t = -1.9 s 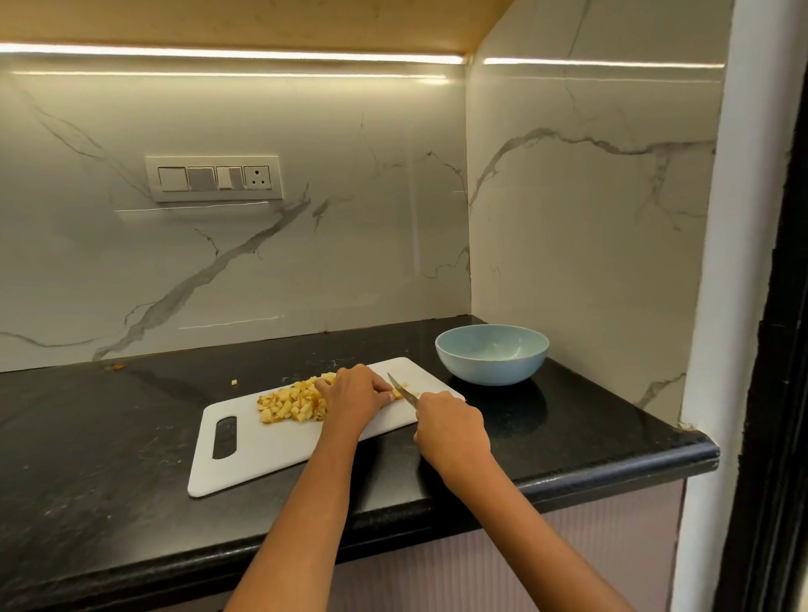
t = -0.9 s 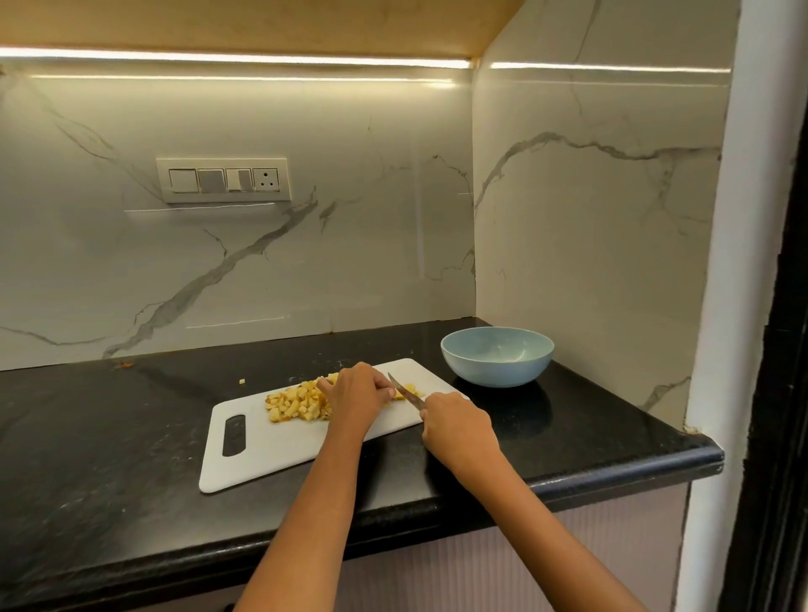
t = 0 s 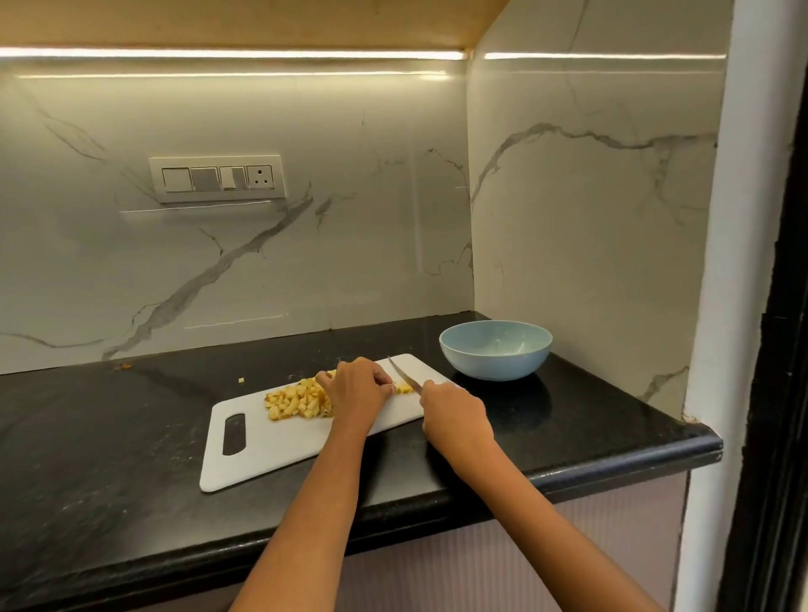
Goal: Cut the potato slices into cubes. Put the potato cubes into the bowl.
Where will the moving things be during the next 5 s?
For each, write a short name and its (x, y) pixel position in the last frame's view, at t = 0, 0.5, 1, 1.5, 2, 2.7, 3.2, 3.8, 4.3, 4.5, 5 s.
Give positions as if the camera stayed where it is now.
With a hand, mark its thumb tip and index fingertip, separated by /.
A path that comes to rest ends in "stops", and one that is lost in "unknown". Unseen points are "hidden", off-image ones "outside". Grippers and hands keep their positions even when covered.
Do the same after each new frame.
red-handled knife: (419, 389) (408, 392) (409, 373) (417, 351) (416, 351) (411, 358) (399, 359) (407, 352) (410, 356) (437, 360) (435, 357)
left hand: (388, 375)/(388, 376) (352, 363)/(364, 355) (373, 368)/(376, 362) (366, 367)/(375, 352) (362, 366)/(373, 348) (329, 388)/(348, 371) (245, 387)/(250, 374) (257, 430)/(247, 411) (238, 435)/(229, 417) (238, 434)/(229, 417) (243, 429)/(234, 415)
right hand: (430, 399)/(427, 390) (417, 397)/(418, 388) (409, 377)/(413, 369) (417, 351)/(418, 351) (417, 351)/(418, 352) (413, 355)/(417, 368) (407, 359)/(414, 362) (416, 365)/(425, 374) (422, 374)/(425, 380) (449, 401)/(458, 375) (442, 379)/(450, 368)

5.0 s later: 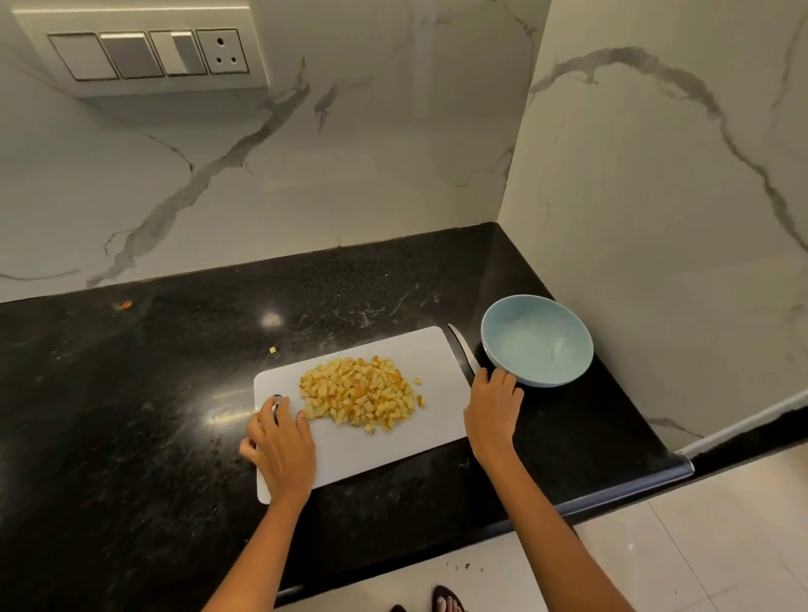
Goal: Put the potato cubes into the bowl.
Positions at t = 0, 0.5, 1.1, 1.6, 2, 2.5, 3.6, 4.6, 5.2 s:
red-handled knife: (477, 371) (528, 423) stops
white cutting board: (366, 409) (365, 408) (363, 412) (421, 395) (437, 380) (451, 376) (439, 388) (440, 394) (440, 395)
pile of potato cubes: (360, 392) (360, 392) (343, 387) (401, 366) (428, 357) (426, 357) (423, 369) (422, 378) (409, 375)
left hand: (299, 425)/(285, 409) (251, 408)/(246, 433) (263, 400)/(276, 424) (323, 381)/(338, 410) (354, 358)/(367, 384) (357, 356)/(369, 380) (349, 368)/(361, 393) (345, 377)/(357, 400) (344, 380)/(357, 400)
right hand: (479, 385)/(485, 365) (447, 372)/(466, 370) (365, 384)/(374, 357) (443, 332)/(435, 322) (515, 321)/(511, 326) (443, 311)/(440, 312) (497, 311)/(487, 312) (483, 342)/(479, 344) (428, 387)/(417, 376)

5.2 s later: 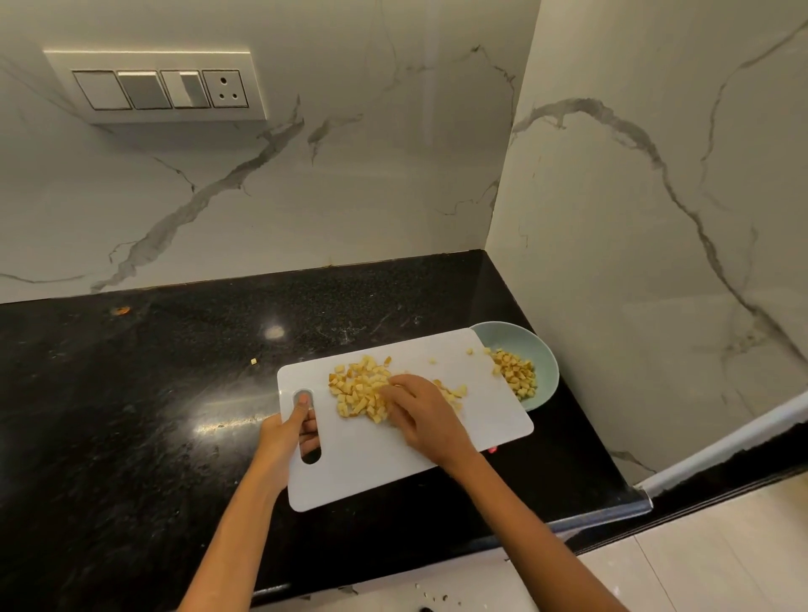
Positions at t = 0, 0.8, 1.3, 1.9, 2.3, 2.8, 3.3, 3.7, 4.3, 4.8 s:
pile of potato cubes: (376, 392) (387, 398) (409, 403) (395, 409) (397, 413) (386, 414) (398, 413) (394, 413) (505, 372) (505, 372)
left hand: (310, 393)/(322, 413) (306, 398)/(317, 417) (305, 402)/(317, 423) (306, 405)/(317, 422) stops
right hand: (388, 405)/(380, 394) (494, 344)/(489, 354) (315, 386)/(325, 376) (425, 362)/(418, 355) (458, 359)/(457, 360) (390, 360)/(380, 358) (484, 356)/(478, 359) (440, 360)/(433, 358) (447, 367)/(446, 359) (442, 355)/(435, 354)

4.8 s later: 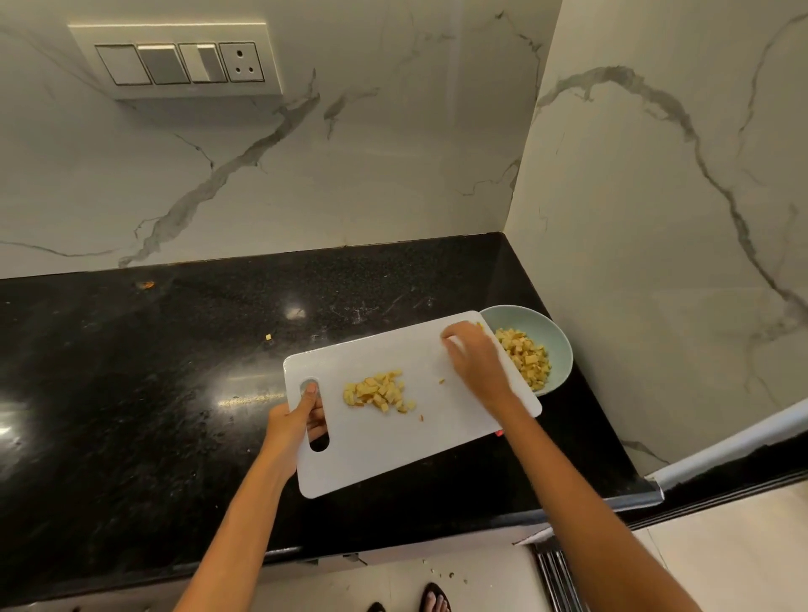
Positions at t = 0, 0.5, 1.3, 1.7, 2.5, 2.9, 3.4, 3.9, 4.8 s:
red-handled knife: (499, 433) (499, 433) (499, 433) (499, 433) (499, 433) (499, 433) (474, 386) (453, 391) (458, 389)
white cutting board: (410, 399) (411, 399) (408, 402) (405, 399) (334, 410) (333, 402) stops
pile of potato cubes: (524, 358) (524, 358) (524, 358) (524, 358) (524, 358) (524, 358) (524, 358) (524, 358) (505, 364)
left hand: (317, 384)/(327, 401) (316, 385)/(327, 404) (313, 387)/(325, 403) (309, 385)/(321, 401) (231, 405)/(225, 408) (229, 393)/(229, 405) (292, 389)/(286, 369) (314, 403)/(311, 380) (469, 365)/(463, 350)
right hand: (452, 336)/(445, 335) (372, 386)/(376, 390) (494, 319)/(496, 312) (495, 332)/(492, 344) (416, 360)/(428, 368) (408, 351)/(424, 360) (480, 413)/(477, 395) (458, 406)/(459, 384) (526, 363)/(536, 354)

